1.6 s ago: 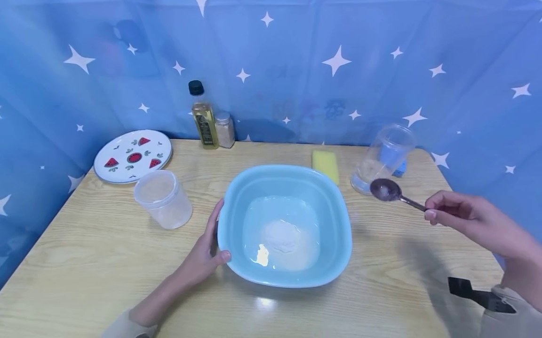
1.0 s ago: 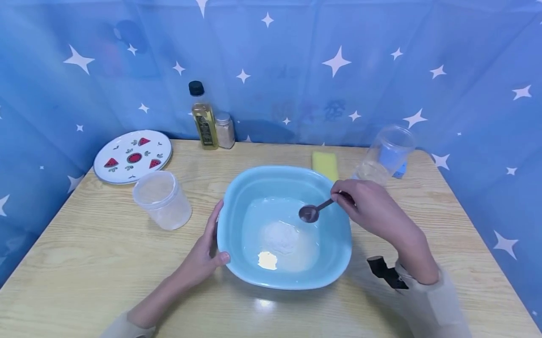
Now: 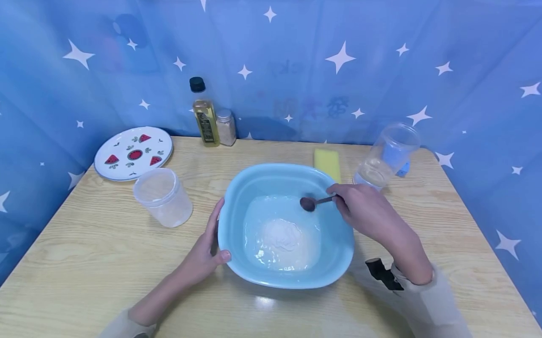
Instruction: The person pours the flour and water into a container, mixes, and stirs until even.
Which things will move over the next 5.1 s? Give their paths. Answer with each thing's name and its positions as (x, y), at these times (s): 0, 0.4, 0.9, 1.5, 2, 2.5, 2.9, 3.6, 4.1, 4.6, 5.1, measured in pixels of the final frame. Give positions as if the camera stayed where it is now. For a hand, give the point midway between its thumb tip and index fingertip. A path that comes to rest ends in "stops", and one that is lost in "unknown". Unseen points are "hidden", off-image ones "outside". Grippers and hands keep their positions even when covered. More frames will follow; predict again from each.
dark brown measuring spoon: (318, 202) (317, 208) (318, 199) (311, 209) (302, 209) (309, 198) (306, 202) (302, 209) (299, 207) (306, 197) (292, 212)
right hand: (339, 200) (337, 201) (337, 193) (331, 197) (327, 195) (328, 192) (328, 192) (324, 196) (324, 194) (324, 193) (314, 205)

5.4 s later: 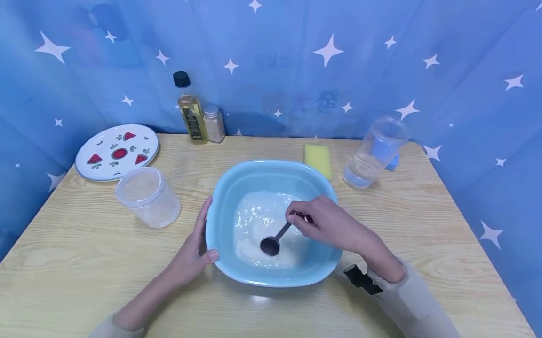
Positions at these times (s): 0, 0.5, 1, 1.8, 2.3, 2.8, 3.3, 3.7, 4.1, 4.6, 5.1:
dark brown measuring spoon: (278, 238) (293, 214) (297, 223) (293, 226) (282, 229) (274, 219) (280, 203) (280, 234) (263, 249) (274, 228) (274, 231)
right hand: (300, 218) (313, 205) (314, 208) (307, 212) (298, 223) (293, 217) (293, 209) (297, 226) (286, 235) (293, 220) (293, 224)

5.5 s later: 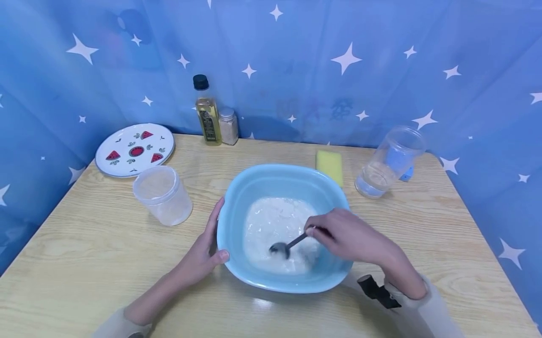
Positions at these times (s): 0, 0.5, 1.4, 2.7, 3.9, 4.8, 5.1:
dark brown measuring spoon: (290, 245) (282, 229) (289, 227) (302, 224) (289, 217) (278, 242) (297, 214)
right hand: (310, 235) (311, 221) (316, 221) (328, 217) (319, 218) (308, 239) (324, 219)

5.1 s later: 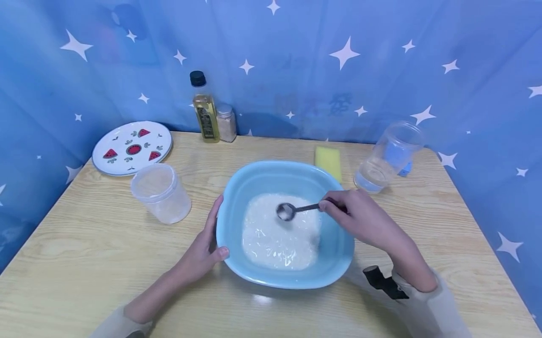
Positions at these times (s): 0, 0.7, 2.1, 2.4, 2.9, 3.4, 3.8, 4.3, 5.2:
dark brown measuring spoon: (296, 210) (313, 213) (317, 224) (294, 216) (289, 219) (308, 202) (282, 212) (269, 228) (318, 231)
right hand: (324, 215) (342, 212) (338, 217) (316, 214) (317, 217) (332, 199) (309, 213) (304, 224) (345, 217)

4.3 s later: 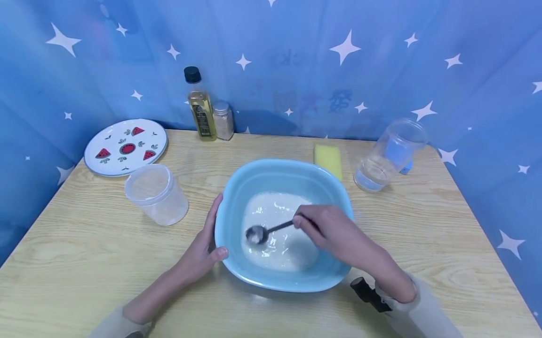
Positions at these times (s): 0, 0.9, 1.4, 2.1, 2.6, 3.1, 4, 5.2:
dark brown measuring spoon: (268, 231) (319, 233) (315, 247) (304, 222) (317, 243) (296, 227) (297, 233) (302, 223)
right hand: (304, 226) (346, 219) (341, 228) (334, 213) (342, 225) (327, 221) (325, 225) (337, 219)

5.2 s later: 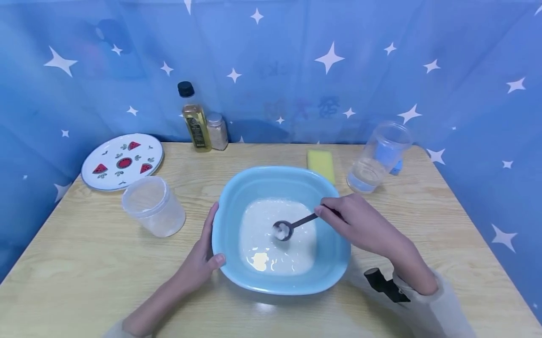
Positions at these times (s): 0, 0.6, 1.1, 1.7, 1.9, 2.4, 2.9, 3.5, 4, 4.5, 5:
dark brown measuring spoon: (294, 225) (299, 242) (300, 240) (316, 222) (312, 232) (315, 220) (292, 255) (298, 217) (300, 255) (288, 248) (310, 238)
right hand: (327, 220) (327, 229) (330, 226) (343, 215) (340, 221) (337, 213) (322, 239) (326, 216) (331, 241) (322, 237) (337, 228)

